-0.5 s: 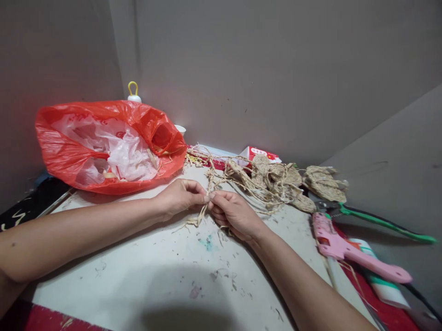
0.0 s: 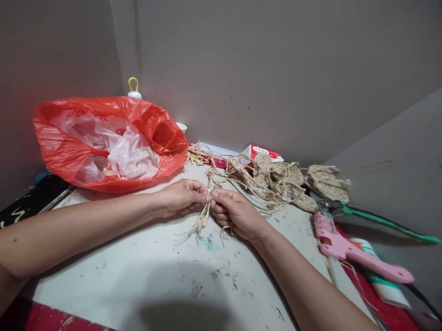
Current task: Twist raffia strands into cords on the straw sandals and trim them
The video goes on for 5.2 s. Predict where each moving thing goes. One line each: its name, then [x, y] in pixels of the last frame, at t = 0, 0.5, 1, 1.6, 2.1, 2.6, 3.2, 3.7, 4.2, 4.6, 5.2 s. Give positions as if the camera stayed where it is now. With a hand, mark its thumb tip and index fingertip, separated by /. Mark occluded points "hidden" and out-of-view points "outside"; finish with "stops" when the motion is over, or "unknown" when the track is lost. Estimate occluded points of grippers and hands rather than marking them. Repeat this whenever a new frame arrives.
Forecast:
single raffia strand: hidden hidden hidden hidden hidden hidden [171, 146] [152, 141] [156, 157] [167, 208] [179, 214]
left hand: [219, 198]/[205, 198] [211, 202]/[201, 196] [209, 201]/[202, 198] [207, 201]/[200, 201] [178, 188]/[171, 191] [160, 150]/[161, 154] [170, 145]/[166, 149] [149, 146]/[142, 149] [154, 159]/[162, 157] [153, 205]/[156, 210] [169, 231]/[164, 236]
right hand: [210, 192]/[218, 206] [202, 203]/[216, 213] [203, 201]/[214, 215] [206, 198]/[218, 213] [205, 198]/[216, 212] [203, 198]/[214, 213] stops

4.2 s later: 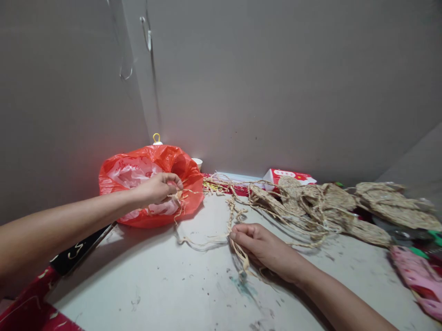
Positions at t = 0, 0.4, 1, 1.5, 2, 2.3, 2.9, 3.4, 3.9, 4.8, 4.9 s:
twisted raffia cord with loose ends: [229, 234] [230, 233] [229, 235] [229, 232] [229, 230] [229, 231] [228, 231] [229, 227] [230, 227] [240, 223] [240, 224]
single raffia strand: [179, 192] [192, 239] [204, 246] [205, 245] [203, 246] [200, 247] [202, 243] hidden hidden hidden hidden
left hand: [177, 194]/[184, 192] [179, 237]/[182, 242] [196, 264]/[192, 270] [227, 238]/[223, 239] [228, 233]/[226, 229] [228, 235]/[227, 236] [226, 232]/[223, 239] [228, 233]/[232, 233] [229, 230]/[234, 224] [242, 239]/[245, 216] [240, 236]/[241, 211]
right hand: [226, 233]/[243, 248] [227, 234]/[243, 249] [227, 233]/[240, 249] [226, 234]/[242, 246] [226, 233]/[237, 247] [227, 234]/[237, 248] [225, 234]/[239, 250] [227, 232]/[232, 250] [224, 229]/[231, 248] [232, 226]/[239, 228] [232, 227]/[237, 225]

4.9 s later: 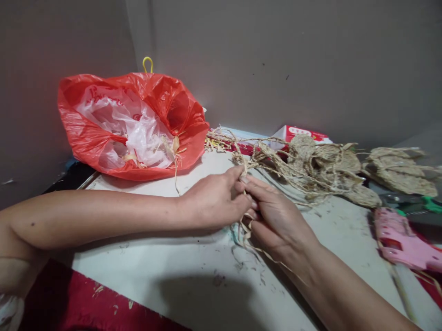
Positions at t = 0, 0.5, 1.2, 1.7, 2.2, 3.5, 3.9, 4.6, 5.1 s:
twisted raffia cord with loose ends: [244, 178] [230, 179] [232, 181] [232, 182] [230, 186] [230, 187] [230, 189] [232, 186] [231, 184]
left hand: [243, 191]/[246, 164] [230, 189]/[236, 199] [234, 185]/[225, 191] [235, 187]/[236, 200] [230, 186]/[218, 192] [237, 189]/[228, 200] [237, 190]/[232, 204] [236, 186]/[229, 199] [241, 190]/[231, 201]
right hand: [235, 181]/[238, 180] [227, 186]/[228, 178] [230, 187]/[231, 168] [229, 186]/[231, 167] [232, 188]/[240, 199] [245, 186]/[249, 201] [224, 197]/[229, 208] [242, 192]/[235, 198] [260, 169]/[272, 183]

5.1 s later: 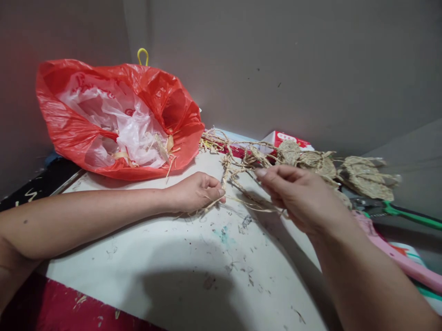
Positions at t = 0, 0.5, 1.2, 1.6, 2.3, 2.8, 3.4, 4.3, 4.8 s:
left hand: [235, 193]/[224, 204] [226, 191]/[214, 202] [227, 196]/[221, 205] [224, 193]/[214, 200] [224, 194]/[210, 200] [226, 191]/[208, 197] [226, 192]/[216, 203] [224, 197]/[219, 209] [232, 197]/[217, 206]
right hand: [253, 173]/[263, 187] [225, 199]/[233, 215] unknown

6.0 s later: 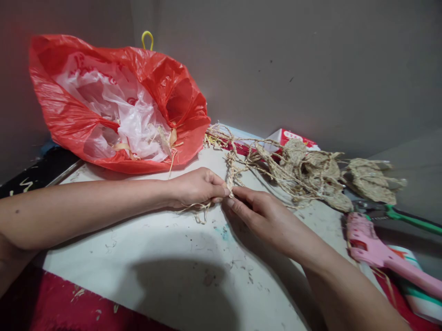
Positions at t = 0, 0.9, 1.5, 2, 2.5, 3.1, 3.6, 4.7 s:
left hand: [235, 195]/[221, 201] [223, 194]/[216, 204] [219, 196]/[216, 199] [205, 228]/[209, 234] [229, 183]/[231, 189] [224, 188]/[219, 201] [232, 195]/[227, 207] [233, 193]/[217, 197]
right hand: [227, 199]/[230, 211] [226, 194]/[240, 212] [226, 195]/[231, 208] [221, 189]/[225, 204] [226, 188]/[234, 202] [225, 191]/[230, 203] [224, 194]/[224, 211] [224, 208]/[221, 217]

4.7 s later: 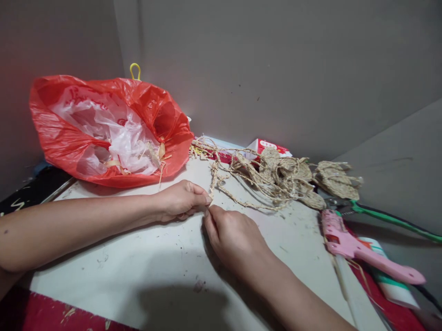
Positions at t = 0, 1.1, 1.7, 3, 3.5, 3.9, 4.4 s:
left hand: [216, 201]/[202, 205] [218, 199]/[210, 210] [229, 203]/[216, 213] [206, 216]/[213, 215] [206, 195]/[206, 198] [210, 205]/[207, 213] [209, 206]/[203, 213]
right hand: [210, 215]/[209, 225] [223, 194]/[229, 217] [209, 194]/[222, 215] [202, 201]/[218, 216] [204, 198]/[206, 209] [205, 206]/[210, 214] [204, 209]/[207, 219]

